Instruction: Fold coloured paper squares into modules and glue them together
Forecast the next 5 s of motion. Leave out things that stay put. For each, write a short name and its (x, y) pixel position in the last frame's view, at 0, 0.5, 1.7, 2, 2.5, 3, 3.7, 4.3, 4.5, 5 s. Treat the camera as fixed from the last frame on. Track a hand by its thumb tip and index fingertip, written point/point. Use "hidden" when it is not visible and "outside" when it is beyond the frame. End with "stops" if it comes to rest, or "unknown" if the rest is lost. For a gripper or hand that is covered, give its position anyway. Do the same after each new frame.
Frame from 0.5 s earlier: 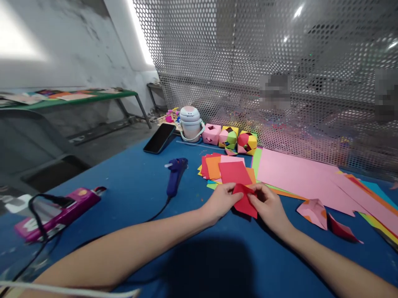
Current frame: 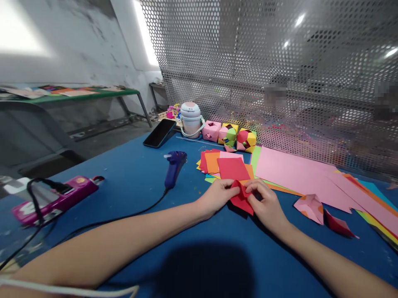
folded red paper module: (242, 197) (244, 203) (247, 204) (247, 206) (246, 207) (245, 210) (244, 212) (245, 212) (248, 214) (248, 212)
left hand: (243, 189)/(241, 196) (247, 194)/(247, 198) (250, 195)/(245, 202) (248, 194)/(244, 202) (247, 194)/(243, 203) (245, 194)/(236, 204) (244, 195)/(240, 205) (247, 195)/(242, 206) (248, 198)/(240, 209) (246, 196)/(239, 207)
right hand: (250, 193)/(248, 196) (252, 194)/(251, 195) (255, 192)/(254, 198) (255, 196)/(256, 201) (259, 181)/(254, 190) (246, 194)/(247, 195) (245, 201)/(245, 196) (251, 199)/(250, 201) (252, 194)/(252, 198) (266, 183)/(259, 190)

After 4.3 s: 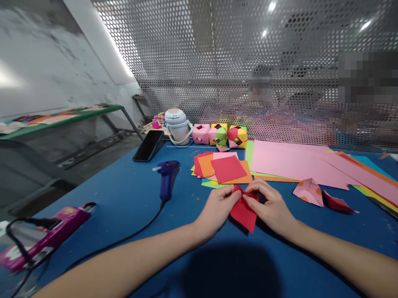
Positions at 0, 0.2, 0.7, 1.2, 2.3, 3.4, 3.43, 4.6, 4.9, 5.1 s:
right hand: (248, 195)/(247, 197) (249, 190)/(250, 193) (261, 177)/(254, 185) (242, 194)/(243, 195) (246, 196)/(240, 193) (250, 197)/(250, 203) (250, 197)/(249, 203) (252, 200)/(239, 198) (248, 195)/(245, 198) (245, 194)/(245, 196)

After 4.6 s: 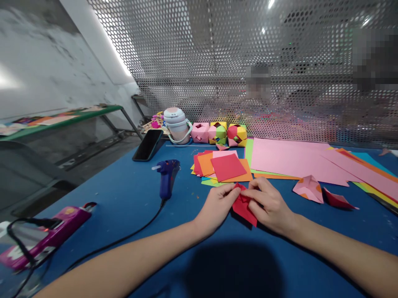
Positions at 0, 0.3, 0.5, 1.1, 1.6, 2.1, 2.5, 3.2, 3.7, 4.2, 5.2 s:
folded red paper module: (244, 207) (245, 207) (246, 205) (247, 206) (248, 206) (249, 200) (245, 188) (243, 202) (241, 200) (243, 202) (242, 199)
left hand: (242, 189)/(242, 201) (241, 189)/(240, 200) (241, 189)/(242, 196) (242, 189)/(242, 196) (241, 189)/(243, 193) (239, 189)/(238, 192) (239, 190)/(231, 190) (247, 195)/(241, 198) (243, 193)/(239, 195) (242, 197)/(243, 197) (240, 193)/(238, 200)
right hand: (252, 198)/(239, 196) (248, 193)/(245, 196) (245, 192)/(245, 194) (246, 191)/(246, 199) (247, 191)/(244, 196) (249, 185)/(249, 193) (247, 188)/(247, 175) (251, 194)/(250, 199) (247, 193)/(243, 189) (247, 191)/(243, 192) (243, 193)/(243, 191)

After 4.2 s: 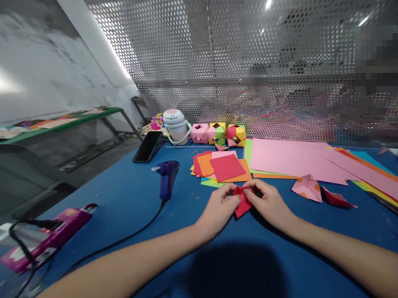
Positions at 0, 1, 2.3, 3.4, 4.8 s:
folded red paper module: (242, 202) (240, 199) (244, 201) (237, 199) (280, 196)
left hand: (240, 197)/(242, 197) (239, 193)/(237, 200) (241, 195)/(239, 194) (236, 195)/(236, 193) (233, 188)/(237, 186)
right hand: (246, 191)/(242, 191) (242, 193)/(242, 191) (246, 187)/(243, 194) (244, 193)/(243, 200) (275, 183)/(275, 182)

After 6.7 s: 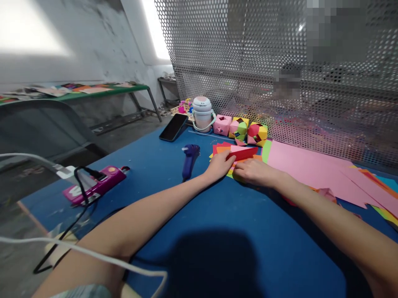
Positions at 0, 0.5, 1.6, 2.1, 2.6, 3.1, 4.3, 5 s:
yellow paper square: hidden hidden hidden hidden hidden hidden (263, 176) (276, 225)
lime green paper square: (231, 174) (231, 174) hidden hidden (232, 174) (242, 182) stops
left hand: (235, 156)/(233, 161) (234, 156)/(232, 161) (231, 154)/(230, 160) (231, 154)/(232, 159) (233, 159)/(231, 163) (232, 163)/(236, 163) (256, 196)/(263, 196) (264, 208)/(267, 209)
right hand: (241, 175)/(240, 175) (237, 173)/(238, 172) (235, 174)/(231, 170) (231, 168)/(232, 169) (233, 169)/(234, 172) (238, 169)/(238, 173) (295, 173)/(293, 177) (294, 212)/(295, 216)

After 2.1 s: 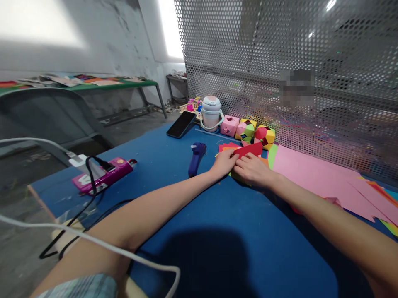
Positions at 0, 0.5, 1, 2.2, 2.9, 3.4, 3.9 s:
yellow paper square: hidden hidden hidden (272, 180) (281, 231) (269, 239) (269, 241)
stack of coloured paper squares: (246, 151) (247, 154) (245, 157) (241, 160) stops
lime green paper square: hidden (236, 175) (247, 185) stops
left hand: (237, 155)/(237, 160) (238, 161)/(237, 164) (238, 165)/(241, 165) (261, 200)/(267, 200) (269, 213)/(272, 213) (261, 214)/(262, 220) unknown
right hand: (236, 170)/(237, 170) (238, 171)/(239, 173) (245, 171)/(244, 175) (305, 179)/(303, 183) (302, 219)/(302, 223) (284, 237)/(273, 229) (294, 245)/(282, 247)

